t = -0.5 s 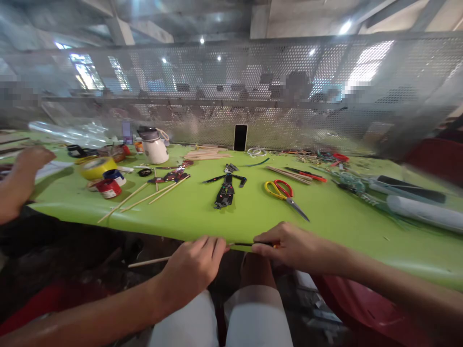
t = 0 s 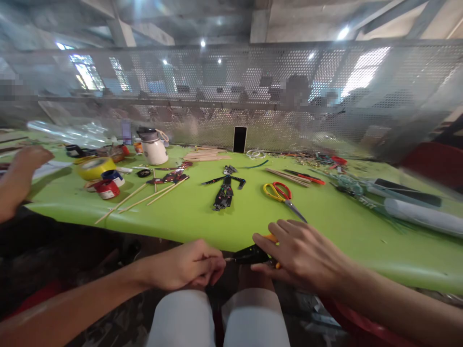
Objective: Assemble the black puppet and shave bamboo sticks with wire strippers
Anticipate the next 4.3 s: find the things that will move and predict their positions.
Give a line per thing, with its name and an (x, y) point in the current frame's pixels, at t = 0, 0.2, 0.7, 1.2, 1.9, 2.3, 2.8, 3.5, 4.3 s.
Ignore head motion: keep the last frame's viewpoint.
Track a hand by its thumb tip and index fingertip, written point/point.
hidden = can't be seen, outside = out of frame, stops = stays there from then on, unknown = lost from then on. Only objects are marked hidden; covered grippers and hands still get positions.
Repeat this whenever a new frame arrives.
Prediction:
orange-handled wire strippers: (263, 254) (264, 254) (263, 255) (263, 257) (264, 260) (266, 260) (266, 263) (267, 259) (264, 258)
long bamboo stick: (226, 259) (227, 256) (145, 272) (231, 260) (233, 265) (161, 261) (231, 264) (196, 264) (157, 265)
left hand: (229, 261)/(211, 285) (227, 260)/(214, 277) (223, 257)/(217, 269) (230, 263)/(218, 282) (233, 262)/(220, 294) (227, 257)/(218, 268) (234, 259)/(218, 286) (230, 257)/(221, 275) (228, 251)/(221, 262)
right hand: (257, 268)/(259, 242) (255, 265)/(258, 244) (252, 260)/(261, 259) (259, 269)/(261, 245) (260, 272)/(259, 248) (253, 263)/(262, 267) (259, 272)/(258, 251) (254, 263)/(259, 261) (252, 258)/(262, 276)

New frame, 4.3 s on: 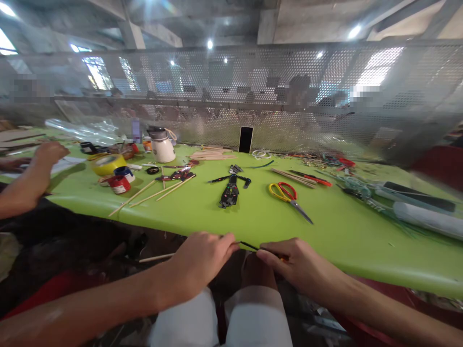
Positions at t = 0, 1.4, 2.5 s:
orange-handled wire strippers: (269, 254) (267, 210) (258, 196)
left hand: (234, 246)/(227, 256) (261, 212)/(261, 218) (239, 153)/(239, 150)
right hand: (258, 253)/(267, 271) (262, 213)/(264, 205) (239, 181)/(235, 158)

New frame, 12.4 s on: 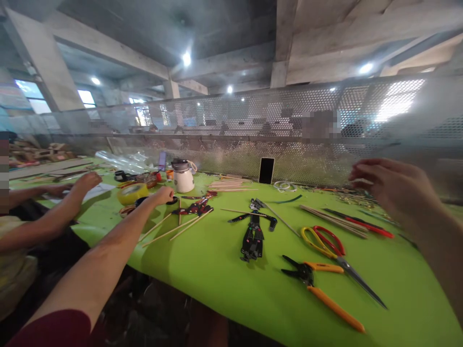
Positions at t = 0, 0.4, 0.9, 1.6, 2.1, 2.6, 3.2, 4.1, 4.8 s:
orange-handled wire strippers: (309, 276) (309, 276) (309, 276) (309, 276) (301, 266) (297, 207) (296, 236) (293, 238) (289, 237)
thin bamboo stick: (239, 212) (239, 212) (239, 212) (239, 212) (239, 212) (239, 212) (239, 212) (239, 212) (255, 214)
left hand: (177, 197)/(176, 194) (178, 189)/(176, 187) (250, 197)/(246, 196) (272, 219)/(269, 220) (268, 216)/(267, 218) (262, 210)/(260, 213) (271, 212)/(272, 215) (272, 216)/(274, 219) (274, 216)/(273, 216)
right hand: (355, 164)/(358, 166) (338, 183)/(340, 184) (303, 209)/(303, 206) (297, 248)/(291, 233) (315, 276)/(304, 258) (295, 216)/(289, 210) (289, 238)/(291, 253) (281, 241)/(293, 257) (287, 226)/(298, 254)

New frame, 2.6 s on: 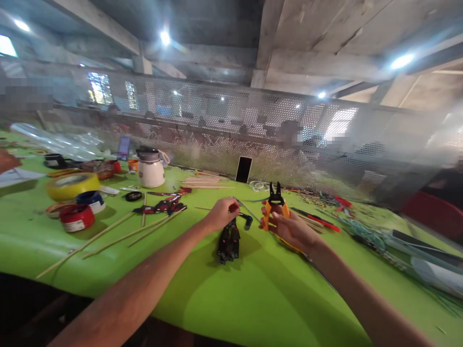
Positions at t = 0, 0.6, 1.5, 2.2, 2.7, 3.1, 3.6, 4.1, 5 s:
orange-handled wire strippers: (276, 206) (272, 234) (270, 236) (267, 236) stops
thin bamboo stick: (205, 209) (205, 209) (205, 209) (226, 209) (240, 209) stops
left hand: (241, 209)/(239, 211) (251, 211)/(251, 214) (252, 215)/(253, 218) stops
right hand: (274, 215)/(267, 208) (267, 237)/(267, 251) (259, 240)/(269, 256) (266, 225)/(275, 252) (265, 226)/(273, 251) (264, 226)/(276, 251) (263, 229)/(277, 251) (267, 227)/(267, 245) (263, 229)/(269, 248)

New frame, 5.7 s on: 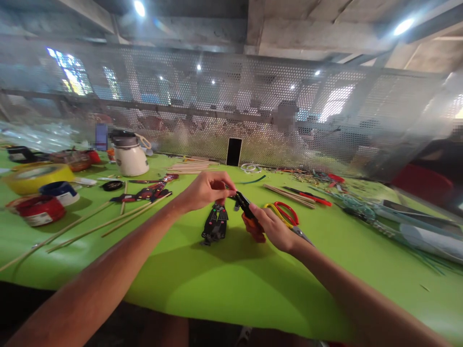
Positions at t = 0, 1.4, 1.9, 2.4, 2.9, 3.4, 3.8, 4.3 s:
orange-handled wire strippers: (250, 213) (250, 208) (251, 206) (258, 205) (271, 212) (292, 249) stops
thin bamboo stick: (228, 189) (228, 189) (231, 189) hidden hidden hidden (260, 237) (260, 238)
left hand: (236, 194)/(234, 193) (235, 195)/(234, 194) (238, 191)/(237, 193) (222, 194)/(224, 192) (228, 196)/(229, 198) unknown
right hand: (249, 204)/(255, 226) (249, 206)/(256, 224) (250, 204)/(257, 223) (253, 204)/(261, 214) (266, 214)/(272, 219) (281, 253)/(285, 249) stops

